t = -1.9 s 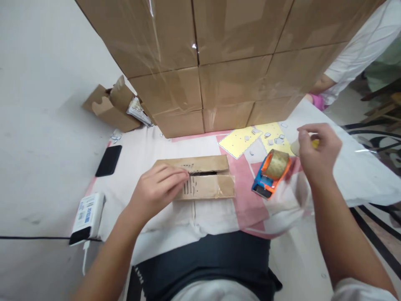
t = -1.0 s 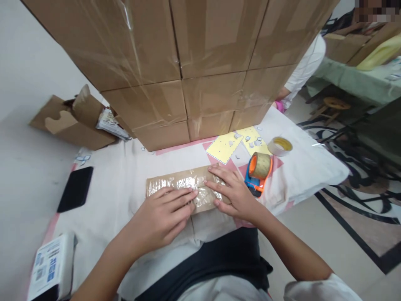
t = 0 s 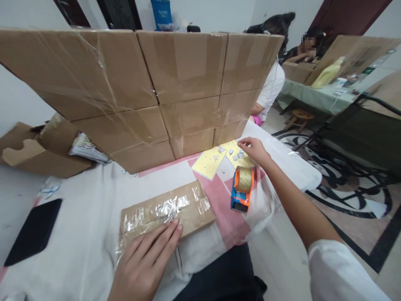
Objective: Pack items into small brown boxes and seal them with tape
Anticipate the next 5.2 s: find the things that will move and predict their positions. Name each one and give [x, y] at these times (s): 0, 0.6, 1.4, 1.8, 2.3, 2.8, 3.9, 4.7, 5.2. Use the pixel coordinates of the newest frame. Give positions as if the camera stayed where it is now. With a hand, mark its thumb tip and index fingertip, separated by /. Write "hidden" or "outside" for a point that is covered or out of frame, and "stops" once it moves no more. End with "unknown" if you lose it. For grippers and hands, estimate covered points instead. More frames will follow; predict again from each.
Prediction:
small brown cardboard box: [166, 219] [166, 219] [166, 219] [166, 219] [166, 219] [166, 219] [155, 244] [156, 245] [155, 247]
small white sticker: hidden hidden [243, 183] [220, 199] [220, 204] [207, 203] [191, 243] hidden hidden
left hand: [168, 249]/[183, 231] [176, 245]/[186, 228] unknown
right hand: [238, 146]/[237, 146] [233, 153]/[231, 153] [242, 182]/[235, 172] [220, 194]/[216, 194] [218, 198]/[216, 199] [208, 202]/[205, 201] [193, 234]/[189, 212] [188, 244]/[189, 220] [187, 243]/[188, 220]

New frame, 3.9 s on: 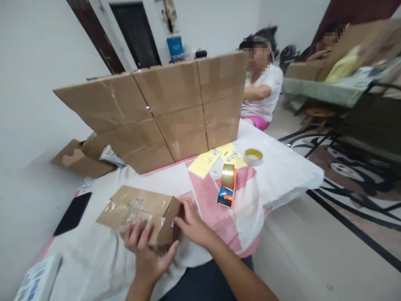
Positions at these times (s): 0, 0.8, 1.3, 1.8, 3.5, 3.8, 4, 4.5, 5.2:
small brown cardboard box: [143, 217] [144, 218] [143, 220] [142, 222] [263, 127] [249, 124] stops
small brown cardboard box: [80, 159] [80, 159] [80, 159] [80, 159] [80, 159] [80, 159] [80, 159] [88, 150] [115, 168]
white printed snack packet: [112, 156] [112, 156] [112, 156] [112, 156] [112, 156] [112, 156] [112, 156] [111, 150] [78, 163]
small white sticker: [174, 223] hidden hidden hidden hidden [246, 130] stops
left hand: [167, 231]/[150, 220] [170, 231]/[151, 234] [171, 232]/[151, 238] [171, 246]/[150, 233] [203, 154]/[197, 138] [116, 174]/[106, 167] [102, 168]/[73, 171] [108, 162]/[80, 163] unknown
right hand: [176, 217]/[176, 200] [172, 226]/[175, 206] [172, 225]/[175, 206] [169, 232]/[174, 209] [270, 140]/[269, 137] [246, 129]/[251, 130] [202, 131]/[205, 135] [111, 162]/[114, 148] [77, 185]/[78, 166]

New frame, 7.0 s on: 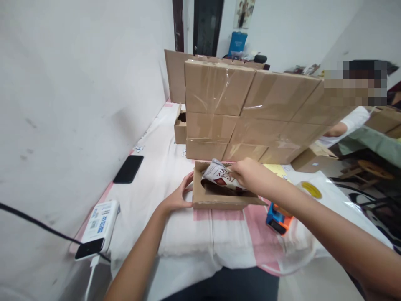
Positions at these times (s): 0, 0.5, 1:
white printed snack packet: [221, 176] [214, 185] [215, 187]
left hand: [195, 206]/[193, 172] [196, 206]/[194, 172] [197, 186]/[204, 175]
right hand: [232, 174]/[234, 180] [224, 184]/[224, 187] [226, 186]/[222, 185]

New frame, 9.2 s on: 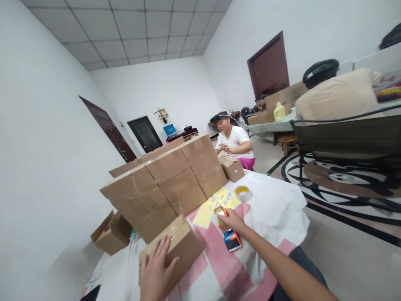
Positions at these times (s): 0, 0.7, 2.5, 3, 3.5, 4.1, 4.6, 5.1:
orange and blue tape dispenser: [227, 228] [218, 234] [217, 222] [219, 215] [220, 209] [222, 215] stops
strip of clear tape: hidden hidden [222, 249] [213, 239] [218, 247] [198, 252] [188, 260] [155, 239]
left hand: [171, 254]/[170, 236] [214, 230]/[205, 214] [219, 245]/[222, 255] [212, 236]/[216, 249] [222, 248]/[218, 241] [193, 252]/[192, 253] [183, 264]/[184, 258] [161, 263]/[152, 241]
right hand: [215, 213]/[222, 217] [210, 211]/[204, 220] [214, 202]/[212, 210] unknown

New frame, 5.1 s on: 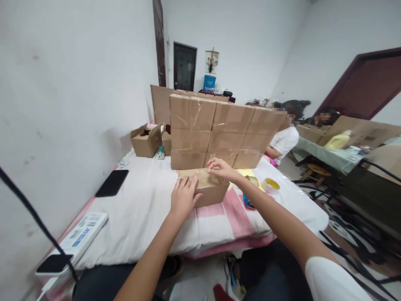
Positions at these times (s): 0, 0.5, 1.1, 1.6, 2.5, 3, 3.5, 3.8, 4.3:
strip of clear tape: [202, 173] [199, 175] [205, 182] stops
left hand: [199, 192]/[198, 173] [200, 193]/[204, 182] [201, 196]/[210, 186] [206, 201]/[213, 189] [209, 198]/[217, 184] stops
right hand: [206, 171]/[210, 173] [202, 173]/[206, 175] [223, 203]/[217, 172] [226, 217]/[227, 176] [249, 170]/[245, 169] [239, 173]/[237, 172] [247, 169]/[243, 168] [256, 179]/[253, 176] [256, 176]/[254, 176]

